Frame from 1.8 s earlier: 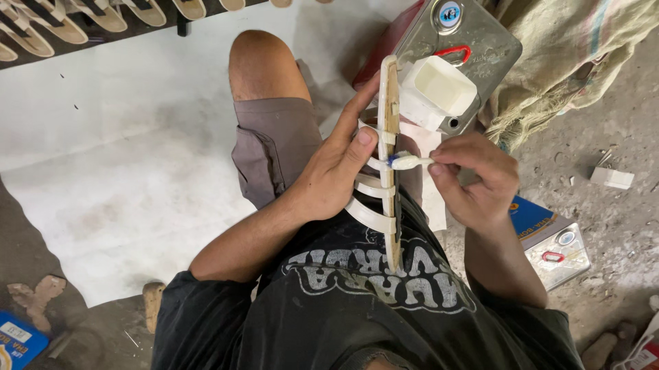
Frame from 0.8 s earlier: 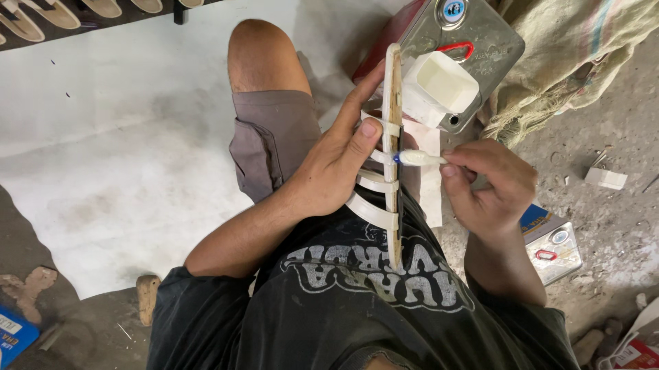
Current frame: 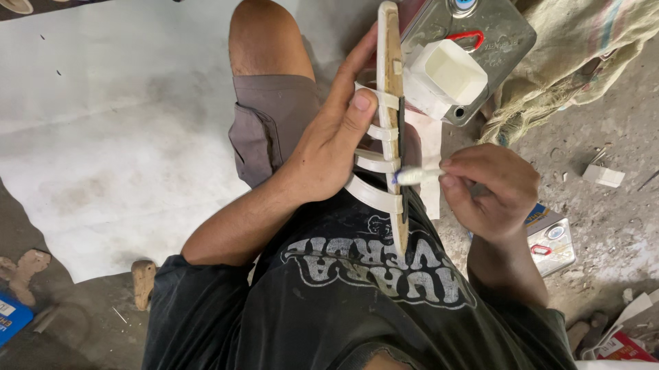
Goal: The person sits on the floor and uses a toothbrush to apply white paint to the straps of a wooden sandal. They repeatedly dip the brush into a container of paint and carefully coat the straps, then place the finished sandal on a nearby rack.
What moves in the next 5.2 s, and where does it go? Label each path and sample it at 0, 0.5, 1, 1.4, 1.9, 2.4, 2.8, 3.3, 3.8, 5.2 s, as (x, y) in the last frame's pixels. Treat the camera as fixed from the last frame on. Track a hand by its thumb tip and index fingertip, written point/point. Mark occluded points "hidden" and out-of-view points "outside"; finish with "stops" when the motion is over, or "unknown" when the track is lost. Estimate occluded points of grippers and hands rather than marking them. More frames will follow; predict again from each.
blue and white toothbrush: (449, 173) (452, 135) (466, 111) (488, 85) (465, 140) (440, 160) (449, 176) (447, 174) (460, 201) (486, 132)
white-strapped sandal with tan sole: (389, 137) (405, 148) (386, 177) (374, 143) (375, 108) (388, 110) (384, 104) (387, 105) (383, 93) (380, 90)
left hand: (363, 102)/(367, 43) (367, 109)/(384, 46) (361, 134)/(391, 97) (357, 175)/(353, 79) (374, 159)/(340, 43) (390, 170)/(353, 44) (386, 160)/(341, 41) (388, 158)/(346, 37) (381, 128)/(338, 31) (378, 117)/(372, 80)
right hand: (445, 168)/(450, 164) (449, 142)/(455, 133) (468, 111)/(474, 104) (466, 79)/(466, 72) (467, 144)/(466, 133) (438, 160)/(439, 154) (446, 174)/(449, 167) (445, 173)/(447, 165) (451, 202)/(457, 184) (479, 131)/(479, 124)

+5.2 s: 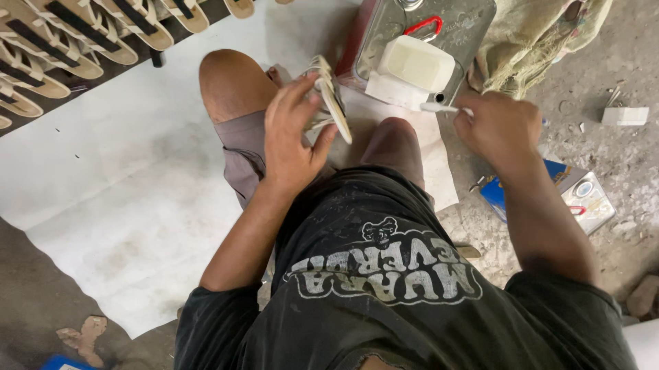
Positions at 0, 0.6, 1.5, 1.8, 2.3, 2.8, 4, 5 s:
blue and white toothbrush: (461, 110) (402, 158) (413, 92) (407, 98) (405, 114) (409, 118) (392, 159) (401, 134)
white-strapped sandal with tan sole: (329, 100) (351, 120) (360, 145) (349, 152) (340, 163) (334, 160) (316, 132) (343, 156)
left hand: (338, 125)/(316, 94) (356, 159)/(347, 157) (348, 155)/(349, 99) (339, 148)/(339, 78) (327, 140)/(316, 64) (320, 138)/(305, 63) (303, 123)/(271, 57) (331, 143)/(310, 70)
right hand: (454, 111)/(453, 104) (396, 161)/(395, 148) (413, 105)/(417, 89) (406, 104)/(411, 91) (403, 117)/(406, 108) (410, 122)/(413, 112) (391, 160)/(390, 151) (403, 133)/(402, 122)

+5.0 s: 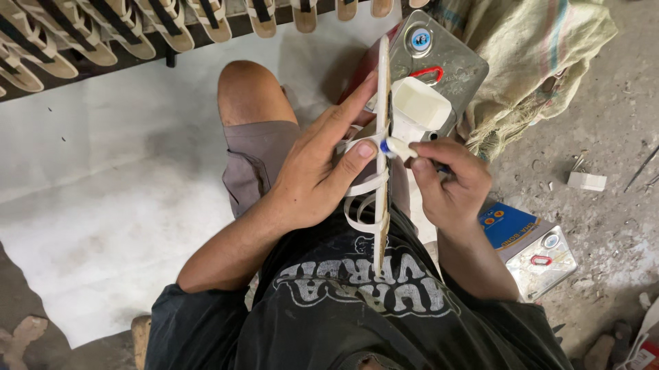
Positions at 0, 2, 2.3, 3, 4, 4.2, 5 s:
blue and white toothbrush: (418, 155) (460, 58) (454, 99) (441, 113) (406, 111) (404, 139) (460, 114)
white-strapped sandal with tan sole: (380, 159) (294, 87) hidden hidden hidden hidden hidden
white-strapped sandal with tan sole: hidden hidden hidden hidden (354, 77) (333, 106) (350, 140)
left hand: (372, 147)/(365, 84) (265, 119)/(194, 70) unknown
right hand: (420, 155)/(421, 145) (428, 70)/(445, 66) (422, 107)/(434, 105) (413, 116)/(421, 112) (367, 160)/(389, 134) (367, 176)/(394, 150) (448, 114)/(443, 106)

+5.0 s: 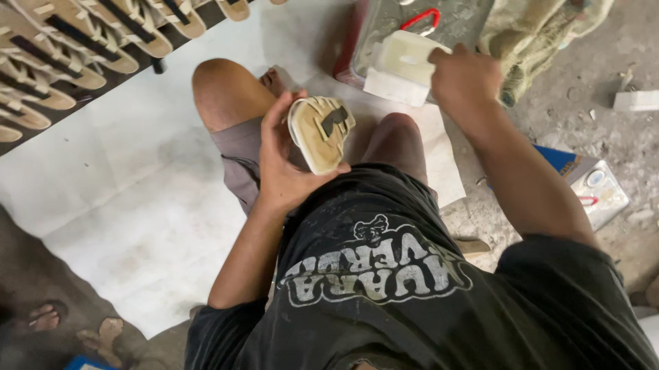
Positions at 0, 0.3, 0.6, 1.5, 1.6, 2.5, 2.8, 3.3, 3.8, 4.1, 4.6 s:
blue and white toothbrush: (453, 68) (445, 109) (393, 154) (387, 165) (388, 167) (388, 165) (396, 119) (387, 124) (385, 141) (383, 145) (390, 148)
white-strapped sandal with tan sole: (321, 134) (326, 133) (336, 127) (332, 129) (333, 129) (335, 147) (339, 146) (336, 172) (322, 185) (323, 181) (324, 178)
left hand: (349, 169)/(291, 92) (359, 175)/(300, 119) (367, 178)/(336, 158) (360, 177)/(329, 157) (360, 176)/(327, 151) (358, 187)/(313, 118) (349, 194)/(322, 116) (321, 176)/(318, 90) (288, 149)/(302, 74) (284, 143)/(303, 75) (284, 139)/(306, 70)
right hand: (438, 71)/(433, 62) (454, 119)/(448, 106) (396, 160)/(392, 144) (387, 167)/(386, 155) (387, 169)/(386, 157) (388, 166)/(391, 156) (396, 128)/(400, 112) (385, 131)/(389, 117) (382, 138)/(386, 130) (381, 141)/(386, 132) (394, 141)/(395, 131)

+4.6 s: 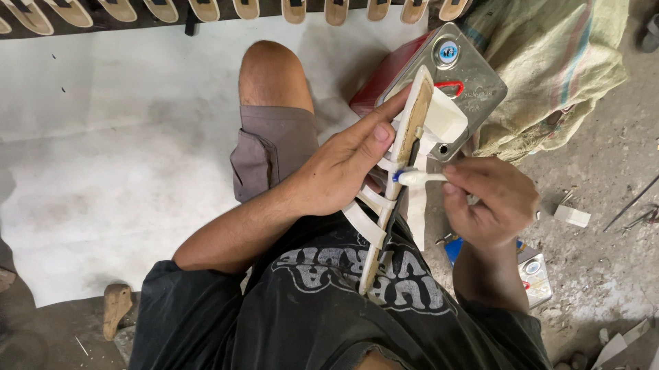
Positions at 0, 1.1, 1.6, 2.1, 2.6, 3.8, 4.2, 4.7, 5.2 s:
blue and white toothbrush: (445, 178) (486, 128) (467, 164) (437, 170) (436, 189) (489, 135) (482, 138) (436, 185) (439, 190)
white-strapped sandal with tan sole: (394, 180) (372, 173) (374, 155) (400, 182) (394, 157) (393, 198) (376, 137) (399, 134) (396, 130)
left hand: (386, 134)/(410, 89) (366, 159)/(374, 121) (369, 149)/(360, 93) (394, 183)/(393, 114) (390, 163)/(375, 89) (359, 229)/(392, 140) (376, 178)/(350, 88) (399, 201)/(372, 87) (400, 188)/(362, 70)
right hand: (450, 173)/(455, 165) (466, 118)/(466, 113) (468, 168)/(470, 159) (432, 171)/(436, 162) (432, 187)/(435, 179) (479, 133)/(480, 122) (470, 138)/(469, 132) (439, 186)/(441, 178) (435, 191)/(439, 186)

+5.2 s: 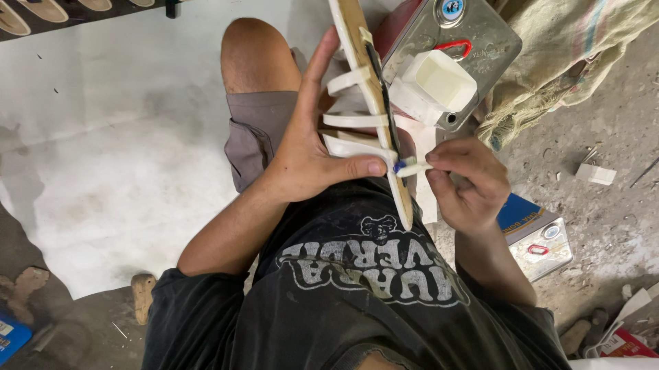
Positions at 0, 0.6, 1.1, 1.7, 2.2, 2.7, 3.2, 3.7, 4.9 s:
blue and white toothbrush: (435, 165) (439, 160) (441, 167) (458, 202) (475, 146) (481, 85) (454, 150) (427, 171) (456, 119)
white-strapped sandal with tan sole: (374, 106) (383, 112) (368, 97) (357, 89) (406, 109) (381, 98) (395, 100) (399, 99) (408, 150)
left hand: (384, 173)/(328, 37) (389, 180)/(341, 52) (385, 166)/(318, 41) (372, 132)/(306, 33) (400, 150)/(398, 87) (387, 127)/(368, 72) (386, 145)/(378, 141) (388, 144)/(390, 136) (396, 165)/(407, 95)
right hand: (430, 167)/(434, 160) (437, 162)/(438, 154) (439, 167)/(441, 159) (430, 199)/(444, 179) (442, 133)/(459, 131) (458, 84)/(455, 74) (455, 154)/(454, 140) (424, 174)/(426, 164) (452, 120)/(459, 107)

